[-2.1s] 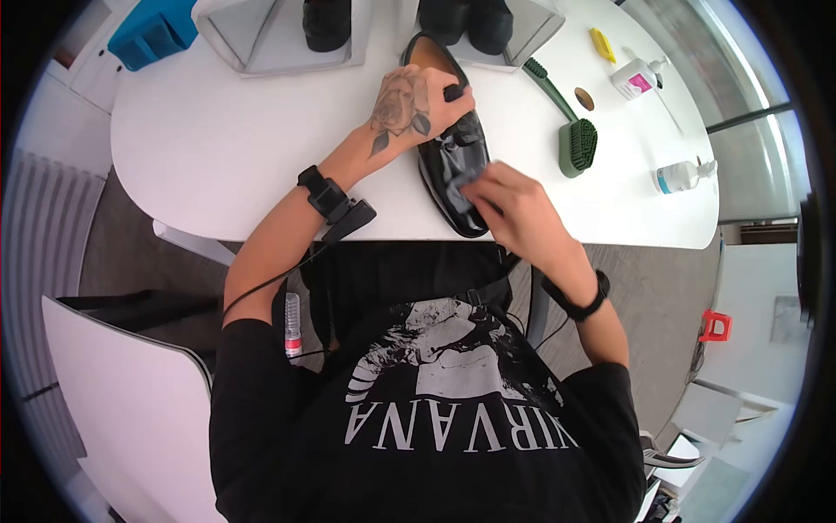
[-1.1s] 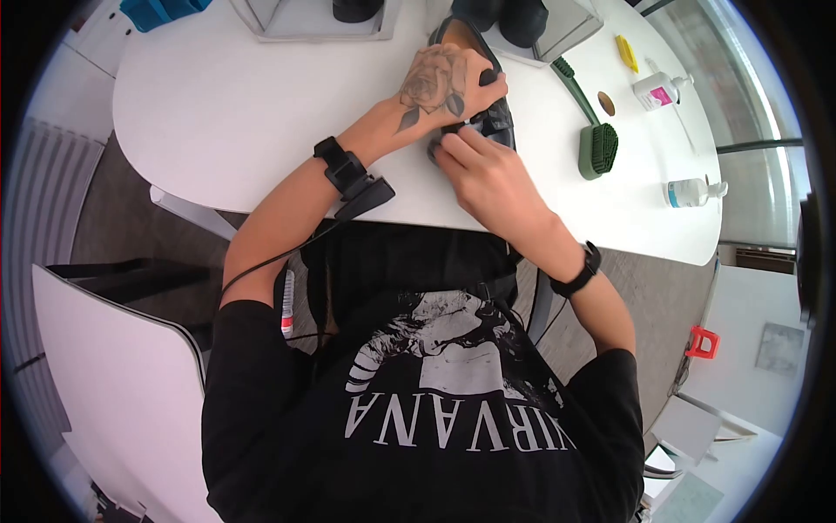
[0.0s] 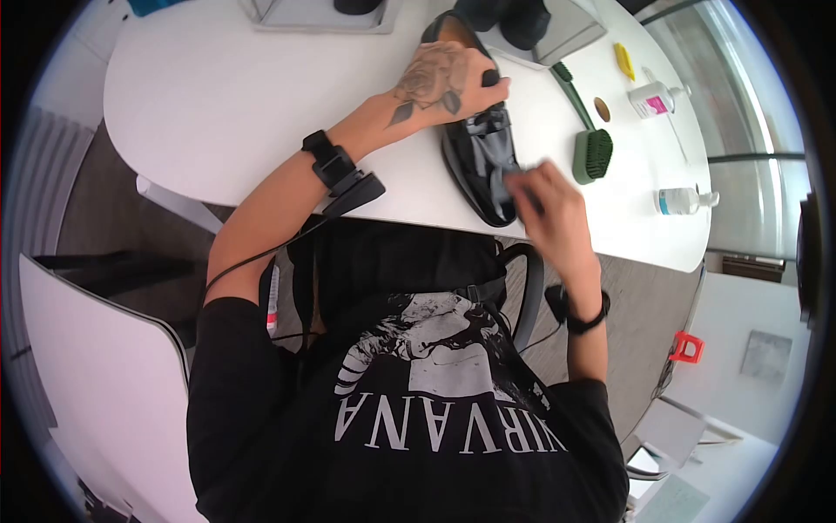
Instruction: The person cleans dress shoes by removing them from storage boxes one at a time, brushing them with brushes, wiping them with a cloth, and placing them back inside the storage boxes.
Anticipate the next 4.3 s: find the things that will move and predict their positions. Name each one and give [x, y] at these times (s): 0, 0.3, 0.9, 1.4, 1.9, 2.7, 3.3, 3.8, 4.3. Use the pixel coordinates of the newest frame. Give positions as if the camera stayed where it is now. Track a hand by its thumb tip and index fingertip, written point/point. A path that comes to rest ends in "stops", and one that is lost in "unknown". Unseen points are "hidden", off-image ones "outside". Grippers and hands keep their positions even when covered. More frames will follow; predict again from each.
black leather dress shoe: [475, 128] [471, 126] [472, 126] [485, 129] [446, 116] [448, 115] [448, 119] [442, 124] [452, 114]
gray-blue cloth: [502, 184] [507, 150] [487, 161] [520, 124] [467, 54] [459, 55] [467, 38] [461, 85] [404, 186]
left hand: [469, 98]/[458, 90] [502, 84]/[472, 82] [506, 92]/[464, 85] [481, 84]/[475, 84] [438, 44]/[427, 53] [435, 48]/[432, 56] [437, 54]/[436, 50] [444, 58]/[443, 48] [441, 61]/[449, 40]
right hand: [517, 183]/[516, 181] [520, 148]/[518, 142] [508, 171]/[506, 158] [544, 146]/[543, 126] [493, 60]/[490, 51] [479, 54]/[475, 47] [482, 36]/[480, 33] [487, 91]/[482, 84] [437, 220]/[424, 205]

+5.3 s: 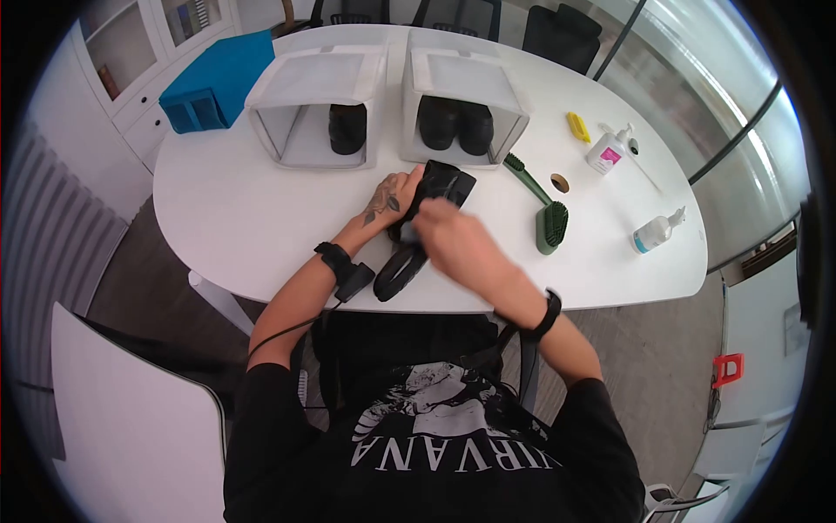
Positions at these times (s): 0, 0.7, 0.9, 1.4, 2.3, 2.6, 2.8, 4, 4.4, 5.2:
black leather dress shoe: [418, 229] [424, 223] [428, 227] [429, 228] [427, 227] [428, 227] [430, 226] [426, 228] [430, 226] [453, 210]
gray-blue cloth: [411, 230] [394, 261] [402, 303] [526, 235] [515, 241] stops
long-handled green brush: [526, 179] [526, 179] [526, 179] [526, 179] [528, 176] [537, 158] [545, 175] [441, 237] [430, 262] [545, 231]
left hand: [408, 188]/[416, 167] [416, 177]/[417, 170] [421, 170]/[414, 184] [422, 166]/[416, 183] [426, 171]/[413, 190] [425, 169]/[411, 194] [424, 174]/[416, 187] [424, 174]/[421, 183] [423, 183]/[421, 190] [440, 207]/[429, 193]
right hand: [431, 238]/[426, 231] [416, 278]/[408, 268] [422, 310]/[416, 301] [545, 228]/[542, 221] [530, 188]/[538, 183] [549, 171]/[553, 171] [557, 190]/[557, 198] [478, 250]/[458, 220] [473, 274]/[447, 244] [568, 239]/[548, 246]

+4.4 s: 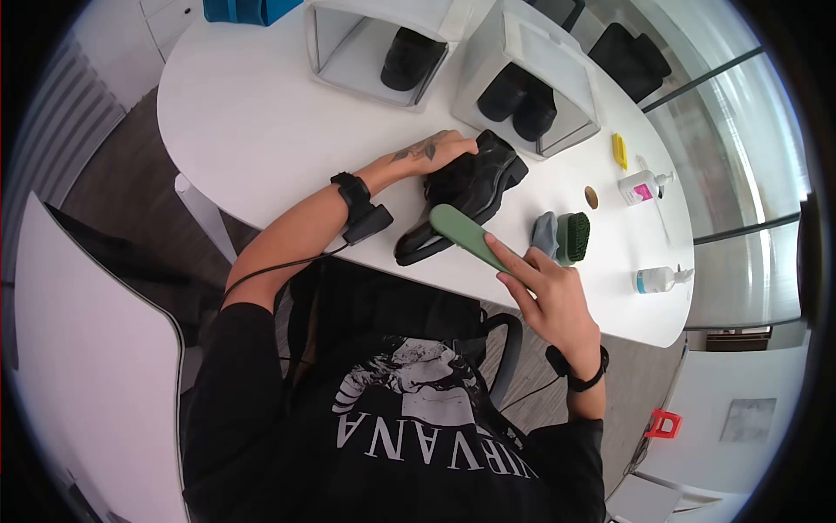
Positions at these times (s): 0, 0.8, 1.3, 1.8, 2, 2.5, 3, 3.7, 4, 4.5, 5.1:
black leather dress shoe: [462, 194] [503, 190] stops
long-handled green brush: [483, 245] [583, 248] [593, 240] [595, 242] [600, 246] [605, 248] [609, 260] stops
green block scrub brush: [572, 238] [572, 238] [572, 238] [572, 238] [572, 238] [572, 238] [569, 230] [574, 241] [564, 252] [561, 260] [563, 261]
left hand: [473, 147]/[463, 153] [493, 182]/[482, 161] [482, 195]/[487, 162] [484, 197]/[486, 162] [484, 198]/[486, 162] [485, 199]/[490, 163] [485, 199]/[488, 164] [484, 201]/[488, 164] [486, 198]/[492, 164] stops
right hand: [513, 268]/[499, 227] [600, 261]/[576, 260] [594, 248]/[598, 247] [604, 262]/[608, 257] [608, 265]/[609, 261] [608, 253]/[607, 251] [563, 235]/[576, 227] [567, 259]/[577, 220] [562, 266]/[580, 233] [552, 269]/[578, 247] [553, 264]/[580, 255]

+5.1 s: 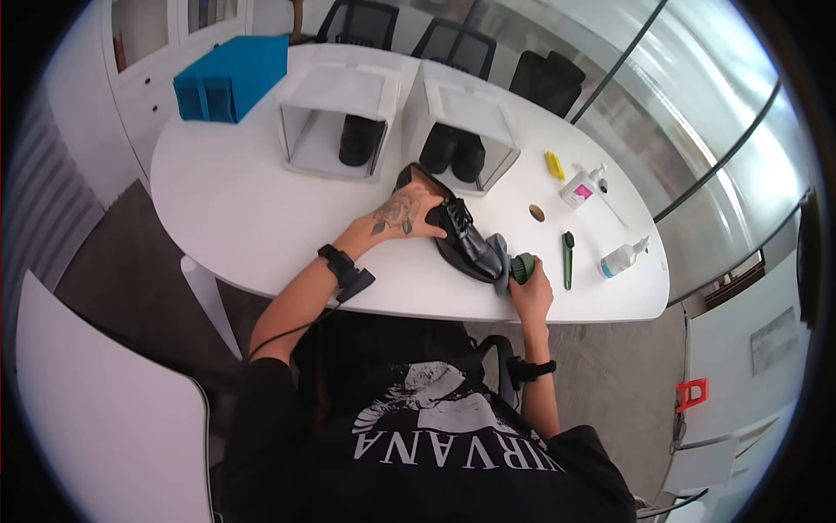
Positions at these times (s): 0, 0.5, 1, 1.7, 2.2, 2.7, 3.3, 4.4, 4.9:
green block scrub brush: [522, 269] [535, 242] [483, 229] [481, 223] [492, 238] [480, 225] [484, 228] [479, 217] [487, 240]
left hand: [442, 236]/[442, 211] [442, 235]/[437, 203] [445, 237]/[437, 204] [444, 245]/[421, 220] [441, 242]/[423, 217] [443, 242]/[430, 216] [444, 241]/[421, 218] stops
right hand: [515, 273]/[535, 259] [556, 223]/[530, 223] [499, 210]/[499, 203] [475, 225]/[487, 205] [492, 227]/[501, 213] [473, 230]/[487, 208] [473, 232]/[484, 210] [475, 214]/[486, 197] [477, 241]/[489, 219]

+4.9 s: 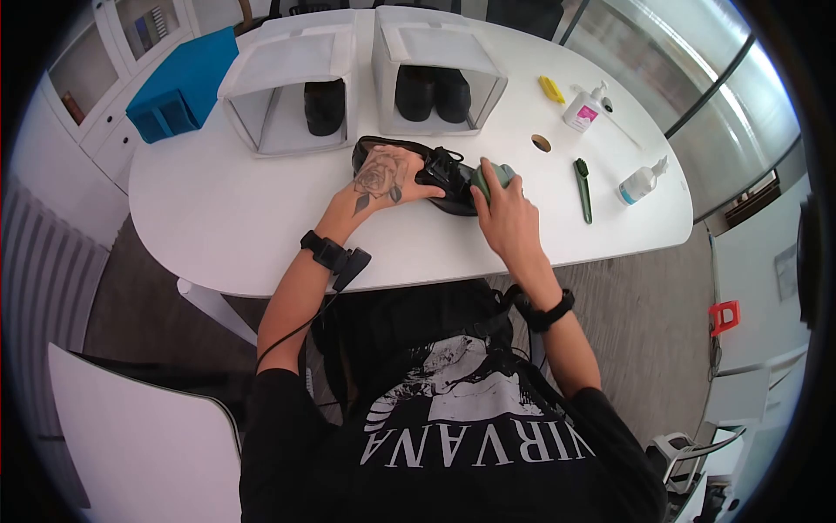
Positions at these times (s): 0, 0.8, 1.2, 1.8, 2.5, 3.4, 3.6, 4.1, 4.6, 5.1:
black leather dress shoe: [431, 175] [431, 176] [431, 176] [414, 174] [404, 176] [412, 174] [412, 175] [409, 177] [410, 181] [416, 175]
green block scrub brush: [490, 184] [480, 170] [481, 171] [485, 148] [411, 144] [451, 145] [491, 150] [406, 142] [413, 151] [499, 158]
left hand: [442, 199]/[407, 177] [438, 188]/[412, 179] [418, 191]/[389, 186] [399, 137]/[368, 159] [354, 115]/[386, 149] [369, 132]/[365, 150] [372, 133]/[354, 150] [369, 131]/[363, 145] [360, 126]/[369, 138] [392, 144]/[367, 161]
right hand: [477, 190]/[487, 162] [475, 170]/[483, 148] [476, 172]/[484, 147] [477, 156]/[478, 124] [410, 166]/[393, 139] [448, 153]/[434, 122] [487, 146]/[475, 119] [401, 156]/[389, 131] [411, 173]/[387, 143] [490, 163]/[479, 132]

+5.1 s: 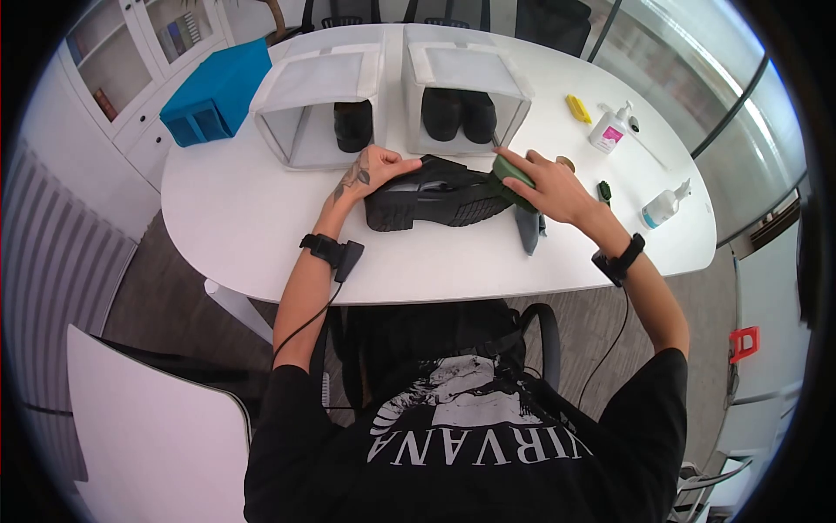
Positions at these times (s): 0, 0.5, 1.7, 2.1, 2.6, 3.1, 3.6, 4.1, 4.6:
black leather dress shoe: [438, 195] [449, 219] [460, 219] [439, 224] [444, 222] stops
green block scrub brush: [516, 182] [519, 238] [515, 233] [470, 167] [449, 140] [441, 135] [463, 158] [449, 173] [453, 163]
left hand: [415, 163]/[391, 179] [420, 205]/[411, 186] [455, 181]/[455, 187] [429, 167]/[418, 188] [423, 175]/[424, 174] [423, 172]/[420, 173] [422, 175]/[422, 169] stops
right hand: [507, 186]/[498, 155] [515, 234]/[512, 205] [515, 230]/[520, 193] [463, 170]/[475, 139] [443, 143]/[459, 135] [433, 134]/[447, 124] [440, 148]/[437, 140] [430, 148]/[432, 142] [432, 137]/[436, 133]

